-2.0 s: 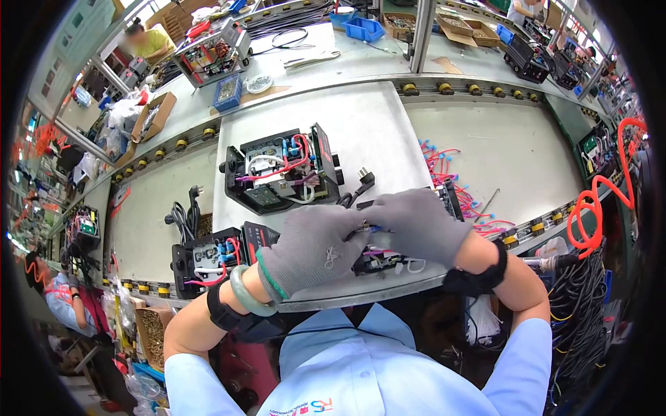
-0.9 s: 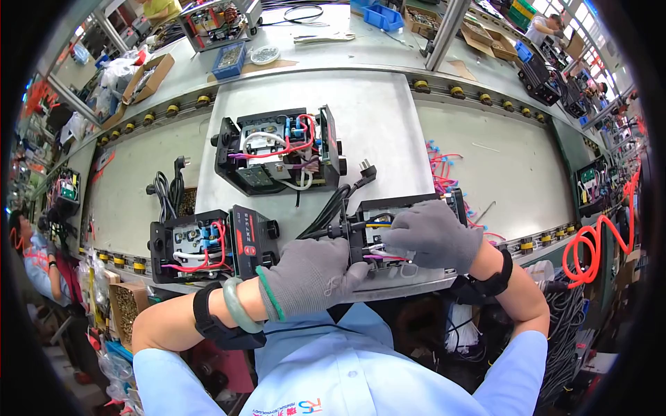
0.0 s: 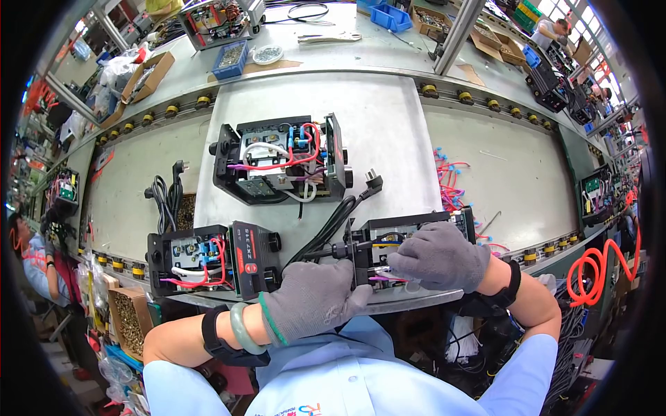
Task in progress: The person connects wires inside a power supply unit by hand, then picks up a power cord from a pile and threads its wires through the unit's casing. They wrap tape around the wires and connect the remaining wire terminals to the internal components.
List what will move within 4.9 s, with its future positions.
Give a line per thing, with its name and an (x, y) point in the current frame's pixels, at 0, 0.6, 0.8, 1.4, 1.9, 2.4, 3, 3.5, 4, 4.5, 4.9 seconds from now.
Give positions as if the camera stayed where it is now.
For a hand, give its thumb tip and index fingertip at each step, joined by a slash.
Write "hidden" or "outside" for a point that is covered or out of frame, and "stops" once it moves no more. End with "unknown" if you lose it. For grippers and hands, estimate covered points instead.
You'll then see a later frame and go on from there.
black open power supply unit: (210, 260) (210, 260) (210, 260) (219, 252) (215, 257) (273, 258) (296, 261) (258, 288) (257, 310) stops
black power cord with plug: (159, 200) (159, 200) (159, 200) (159, 200) (159, 200) (159, 200) (164, 216) (124, 161) (184, 212) (175, 229) (177, 208)
left hand: (365, 289)/(336, 282) (369, 285)/(341, 282) (357, 303)/(328, 286) (175, 245)/(185, 234) (173, 236)/(185, 233) (213, 242)/(227, 243) (178, 243)/(184, 236) (72, 119)/(88, 104) (147, 257)/(176, 256) (101, 293)/(130, 290) (86, 276)/(117, 279)
right hand: (407, 272)/(400, 265) (408, 269)/(398, 261) (410, 265)/(386, 252) (284, 291)/(272, 265) (291, 289)/(288, 277) (344, 289)/(340, 279) (373, 291)/(363, 281) (316, 307)/(309, 292) (203, 266)/(200, 258) (188, 255)/(184, 252) (192, 239)/(192, 243)

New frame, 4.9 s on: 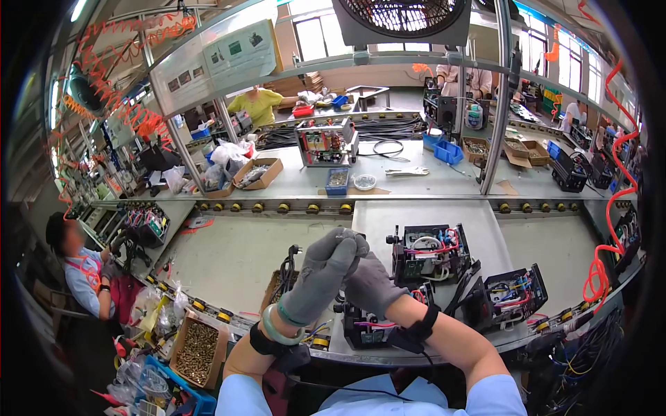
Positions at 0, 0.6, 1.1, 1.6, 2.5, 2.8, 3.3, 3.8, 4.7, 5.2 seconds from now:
black power cord with plug: (343, 255) (363, 255) (369, 252) (380, 261) (391, 280) (382, 267) (384, 260) (380, 252) (386, 254) (387, 255)
left hand: (350, 239)/(365, 247) (374, 245)/(384, 253) (369, 253)/(378, 231) (380, 267)/(388, 270) (392, 291)/(383, 297) (385, 280)/(384, 287) (386, 275)/(389, 281) (380, 258)/(379, 272) (385, 257)/(387, 268) (387, 259)/(389, 270)
right hand: (341, 279)/(339, 283) (354, 269)/(351, 270) (366, 271)/(365, 260) (392, 274)/(393, 266) (400, 290)/(404, 310) (400, 290)/(399, 279) (393, 291)/(392, 261) (389, 259)/(379, 255) (389, 255)/(387, 261) (390, 253)/(393, 260)

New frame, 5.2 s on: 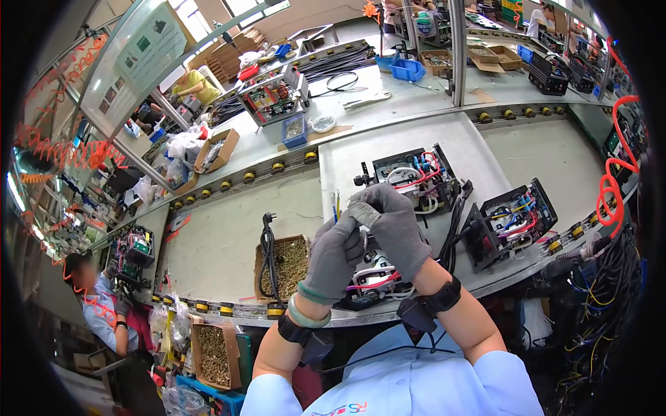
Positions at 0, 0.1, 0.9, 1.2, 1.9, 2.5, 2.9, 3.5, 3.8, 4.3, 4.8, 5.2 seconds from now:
black power cord with plug: (339, 214) (339, 214) (344, 215) (353, 222) (305, 254) (316, 232) (315, 230) (314, 228) (304, 229) (343, 216) (327, 242) (312, 248)
left hand: (349, 213)/(355, 226) (350, 214)/(354, 227) (351, 217)/(352, 230) (364, 219)/(374, 231) (375, 237)/(380, 254) (385, 278)/(385, 290) (380, 261)/(388, 256) (369, 286)/(365, 282) (365, 259)/(375, 247) (336, 222)/(353, 218) (325, 254)/(333, 247) (315, 252)/(323, 247)
right hand: (352, 204)/(359, 211) (351, 204)/(358, 209) (356, 213)/(353, 208) (365, 209)/(374, 218) (383, 257)/(390, 246) (403, 287)/(407, 287) (398, 252)/(390, 240) (400, 283)/(397, 274) (393, 249)/(388, 244) (355, 241)/(347, 200) (345, 249)/(324, 223) (331, 258)/(309, 239)

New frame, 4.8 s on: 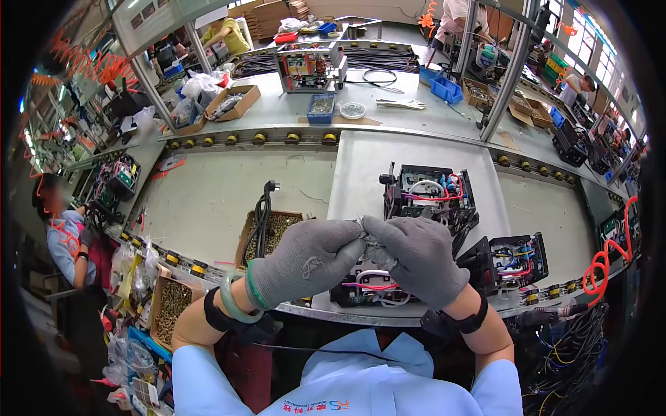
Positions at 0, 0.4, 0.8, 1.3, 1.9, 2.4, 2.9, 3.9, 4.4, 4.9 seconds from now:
black open power supply unit: (375, 283) (375, 283) (375, 283) (375, 283) (375, 283) (372, 273) stops
black power cord with plug: (362, 234) (342, 236) (344, 240) (344, 249) (326, 227) (319, 239) stops
left hand: (357, 246)/(365, 241) (345, 241)/(353, 238) (336, 246)/(346, 249) (343, 262)/(341, 253) (321, 229)/(323, 228) (301, 257)/(302, 261) (307, 266)/(310, 270) (313, 270)/(316, 272) (310, 261)/(321, 262) (303, 252)/(305, 247)
right hand: (377, 246)/(369, 214) (360, 252)/(346, 226) (356, 254)/(353, 237) (353, 256)/(350, 235) (349, 250)/(347, 222) (361, 280)/(356, 260) unknown

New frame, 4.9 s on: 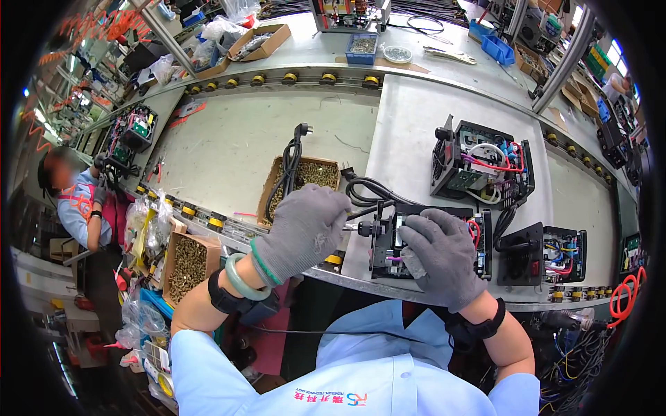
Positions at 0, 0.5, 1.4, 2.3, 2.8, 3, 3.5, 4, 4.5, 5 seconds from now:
black open power supply unit: (425, 242) (424, 244) (420, 245) (418, 258) (418, 258) (422, 259) (419, 249) (428, 245) stops
black power cord with plug: (366, 194) (371, 196) (364, 198) (355, 199) (339, 209) (350, 205) (350, 207) (357, 201) (356, 180) (341, 184)
left hand: (341, 214)/(345, 208) (339, 226)/(343, 223) (349, 238)/(354, 226) (352, 228)/(373, 207) (352, 224)/(351, 222) (367, 216)/(370, 212) (343, 233)/(352, 228) (348, 244)/(368, 218) (334, 230)/(352, 217) (347, 222)/(360, 210)
right hand: (410, 254)/(406, 229) (412, 256)/(410, 230) (410, 254)/(410, 230) (404, 261)/(399, 248) (404, 257)/(399, 246) (405, 255)/(401, 245) (392, 237)/(382, 220) (393, 229)/(394, 222) (398, 227)/(406, 229) (433, 222)/(437, 222)

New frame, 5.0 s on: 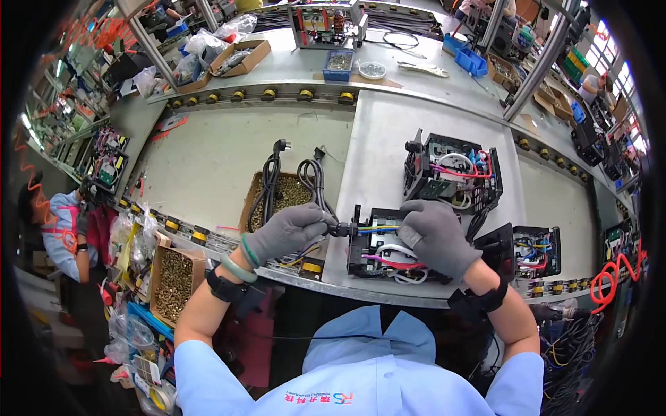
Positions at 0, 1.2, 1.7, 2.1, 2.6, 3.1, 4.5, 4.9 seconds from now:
black power cord with plug: (317, 198) (330, 211) (336, 218) (336, 213) (305, 214) (300, 219) (297, 216) (332, 257)
left hand: (324, 232)/(336, 221) (323, 235)/(327, 227) (348, 230)/(342, 234) (350, 240)/(339, 230) (392, 229)/(387, 221) (387, 215)/(382, 213) (385, 241)/(390, 223) (355, 205)/(368, 185)
right hand: (403, 229)/(408, 229) (427, 206)/(420, 209) (442, 214)/(428, 210) (432, 209)/(423, 209) (428, 209)/(423, 195) (424, 226)/(427, 182) (390, 213)/(384, 206) (375, 206)/(364, 210)

